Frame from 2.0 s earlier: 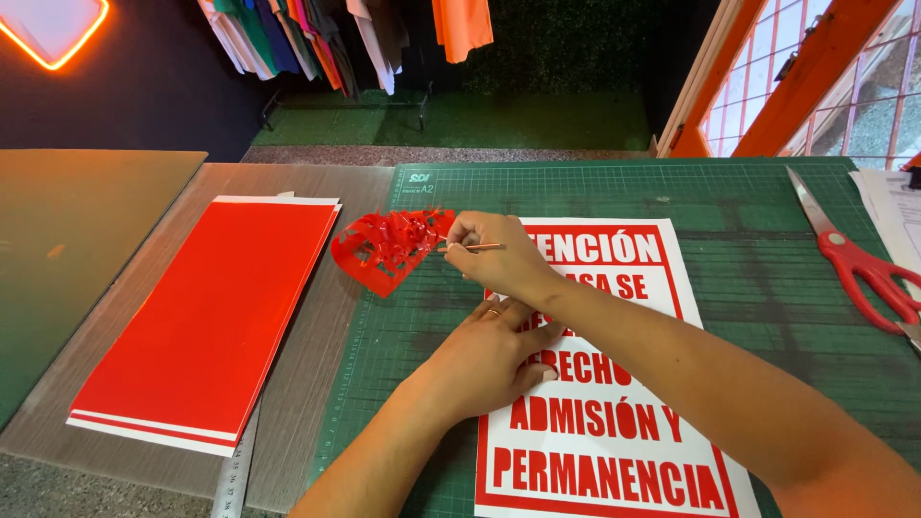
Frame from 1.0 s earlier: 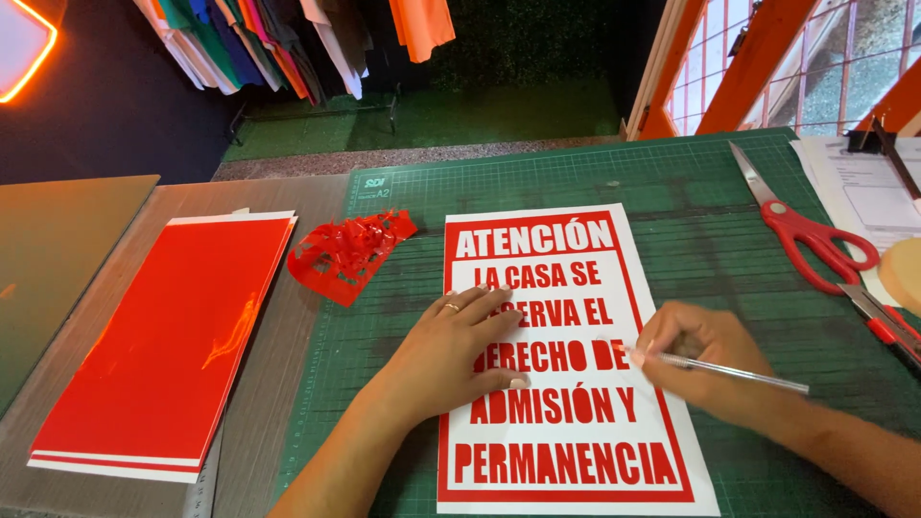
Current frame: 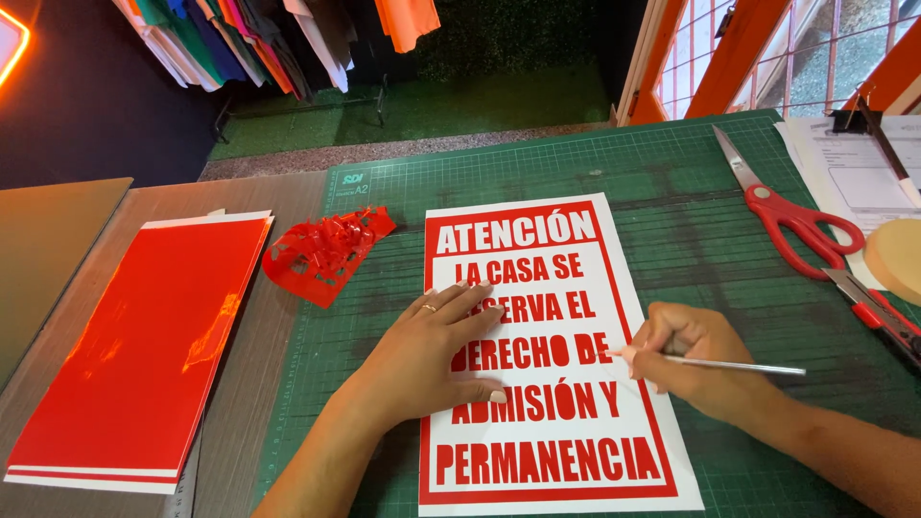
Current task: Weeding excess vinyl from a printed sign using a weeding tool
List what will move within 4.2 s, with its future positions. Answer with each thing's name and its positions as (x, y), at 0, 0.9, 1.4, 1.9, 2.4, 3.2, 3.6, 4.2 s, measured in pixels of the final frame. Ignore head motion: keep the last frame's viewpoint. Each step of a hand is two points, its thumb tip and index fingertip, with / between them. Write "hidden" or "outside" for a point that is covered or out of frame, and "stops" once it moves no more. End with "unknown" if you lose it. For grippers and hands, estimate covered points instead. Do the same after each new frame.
metal weeding tool: (694, 361) (650, 413) (674, 351) (471, 245) (367, 266) (579, 299) (576, 364) (568, 366)
red and white vinyl ATENCIÓN sign: (534, 341) (534, 341) (534, 341) (534, 341) (534, 341) (514, 342) (528, 342) (522, 342)
left hand: (498, 398)/(500, 313) (499, 397)/(499, 315) (500, 400)/(500, 313) (497, 398)/(489, 307) (493, 400)/(481, 321) (439, 422)/(438, 291) (455, 425)/(453, 292) (449, 424)/(448, 285)
right hand: (624, 355)/(660, 362) (596, 386)/(622, 399) (609, 348)/(640, 347) (429, 246)/(430, 241) (345, 274)/(341, 279) (524, 311)/(524, 301) (526, 360)/(538, 355) (516, 358)/(542, 368)

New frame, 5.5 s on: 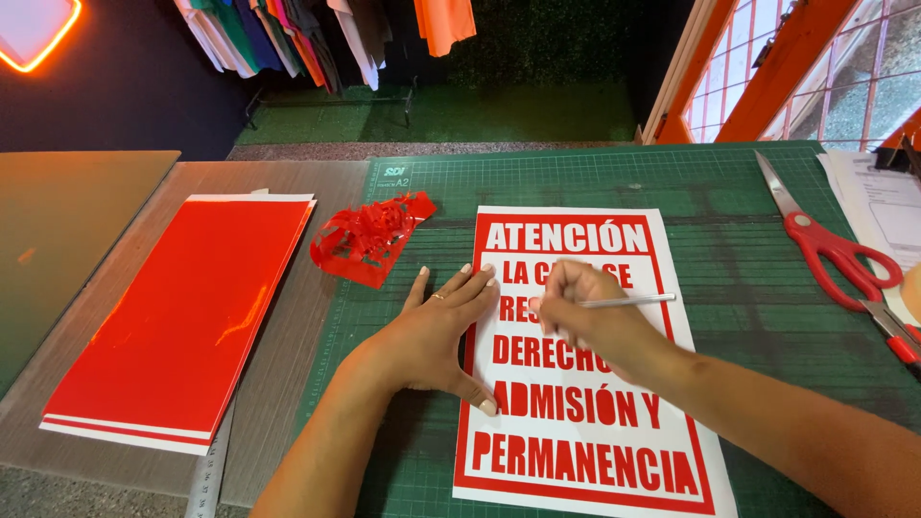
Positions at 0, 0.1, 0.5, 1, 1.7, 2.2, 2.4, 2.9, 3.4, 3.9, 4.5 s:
metal weeding tool: (593, 304) (567, 268) (417, 243) (424, 272) (621, 345) (596, 404) (595, 412) (617, 392) (616, 416) (634, 358) (425, 268)
red and white vinyl ATENCIÓN sign: (577, 345) (577, 345) (577, 345) (577, 345) (585, 319) (581, 315) stops
left hand: (498, 419)/(497, 289) (501, 421)/(497, 289) (505, 420)/(502, 302) (505, 418)/(503, 294) (493, 410)/(504, 301) (489, 426)/(498, 288) (489, 424)/(499, 288) (492, 427)/(499, 287) (493, 426)/(500, 287) (490, 426)/(499, 287) (486, 437)/(497, 302)
right hand: (537, 308)/(550, 304) (513, 271)/(524, 269) (398, 267)/(405, 266) (414, 271)/(419, 278) (568, 354)/(574, 340) (547, 388)/(568, 402) (544, 391)/(571, 405) (562, 376)/(588, 389) (568, 394)/(601, 404) (574, 358)/(600, 362) (395, 275)/(390, 268)

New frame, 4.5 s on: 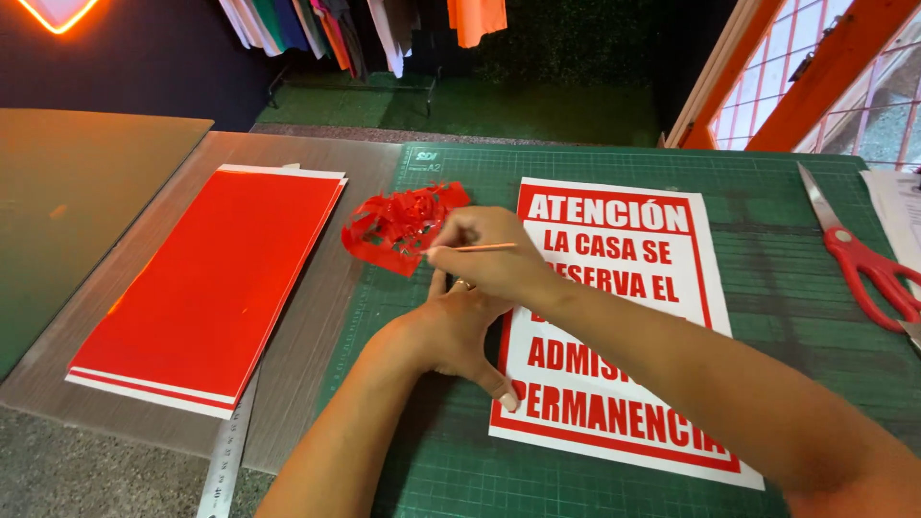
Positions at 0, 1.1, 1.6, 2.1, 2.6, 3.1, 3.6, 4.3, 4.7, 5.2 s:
metal weeding tool: (463, 249) (664, 306) (746, 413) (742, 433) (744, 428) (741, 319) (428, 243) (768, 345) (832, 498) (824, 509)
red and white vinyl ATENCIÓN sign: (610, 314) (610, 314) (610, 314) (610, 314) (610, 314) (610, 314) (610, 314) (605, 295) stops
left hand: (518, 420)/(531, 289) (516, 415)/(528, 287) (509, 406)/(535, 284) (509, 404)/(536, 285) (512, 406)/(535, 284) (506, 405)/(531, 286) (507, 402)/(525, 301) (495, 354)/(541, 300) outside/(680, 439) (654, 489)/(690, 466)
right hand: (434, 254)/(428, 246) (608, 310)/(602, 297) (672, 391)/(710, 401) (674, 399)/(718, 416) (674, 400)/(724, 415) (675, 308)/(712, 319) (402, 268)/(421, 261) (687, 330)/(696, 327) (751, 453)/(774, 459) (738, 456)/(768, 472)

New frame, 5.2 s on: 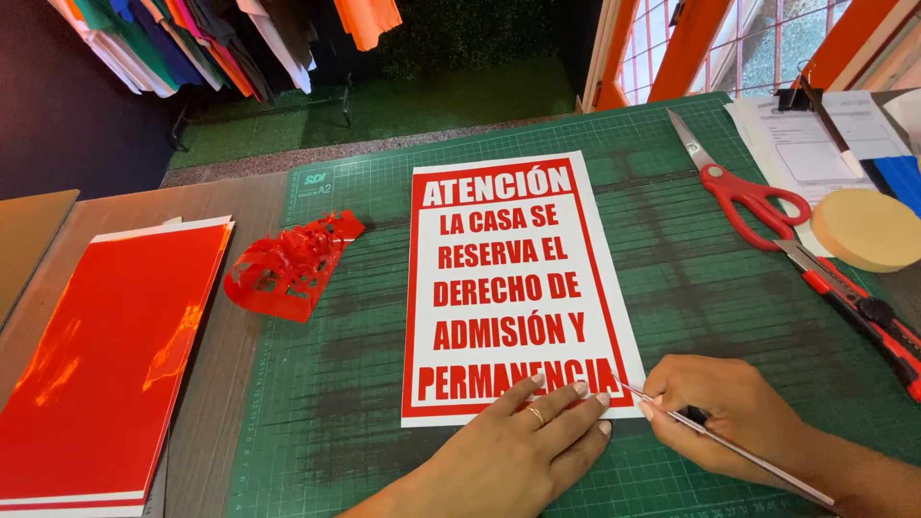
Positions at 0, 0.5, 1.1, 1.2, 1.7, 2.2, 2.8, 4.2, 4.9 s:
metal weeding tool: (719, 440) (717, 433) (715, 377) (698, 392) (588, 417) (584, 430) (595, 376) (542, 355) (505, 408)
left hand: (572, 464)/(603, 431) (563, 473)/(604, 430) (601, 474)/(607, 457) (585, 459)/(585, 447) (514, 450)/(515, 422) (507, 452)/(511, 419) (508, 455)/(513, 419) (465, 446)/(468, 419) (465, 423)/(460, 408)
right hand: (643, 410)/(669, 418) (643, 403)/(681, 417) (635, 368)/(669, 366) (618, 375)/(651, 379) (530, 398)/(558, 403) (519, 403)/(551, 413) (523, 380)/(544, 379) (484, 370)/(506, 364) (446, 399)/(468, 402)

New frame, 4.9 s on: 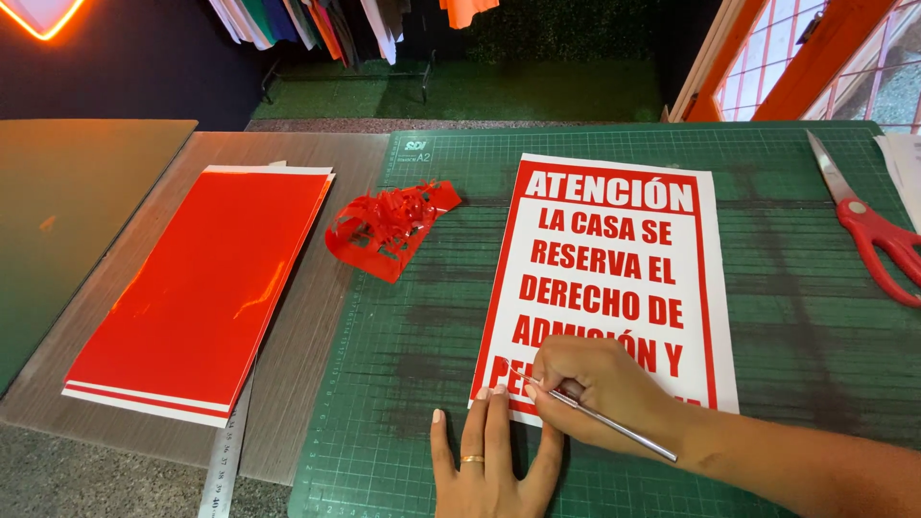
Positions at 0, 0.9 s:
metal weeding tool: (594, 416) (477, 261)
left hand: (548, 421)/(550, 405) (534, 448)/(542, 419)
right hand: (531, 392)/(556, 400) (441, 260)/(441, 262)

